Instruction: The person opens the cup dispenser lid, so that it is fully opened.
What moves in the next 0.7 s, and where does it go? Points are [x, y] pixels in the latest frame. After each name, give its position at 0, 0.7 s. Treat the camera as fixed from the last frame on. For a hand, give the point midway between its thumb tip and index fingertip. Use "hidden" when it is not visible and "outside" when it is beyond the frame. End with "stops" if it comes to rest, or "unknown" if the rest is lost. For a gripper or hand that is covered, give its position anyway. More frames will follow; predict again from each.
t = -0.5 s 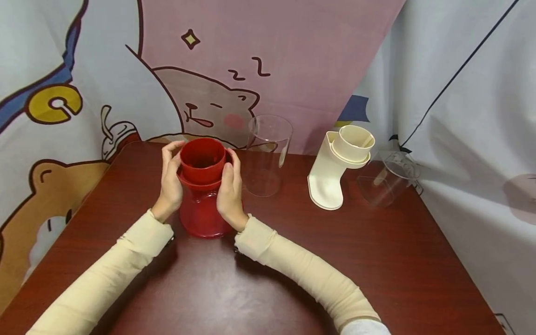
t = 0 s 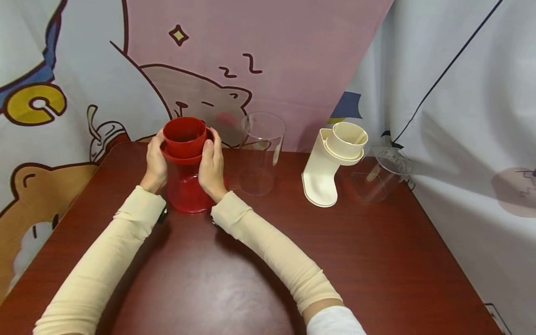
red cup dispenser: [188, 165] [185, 153]
right hand: [214, 133] [211, 122]

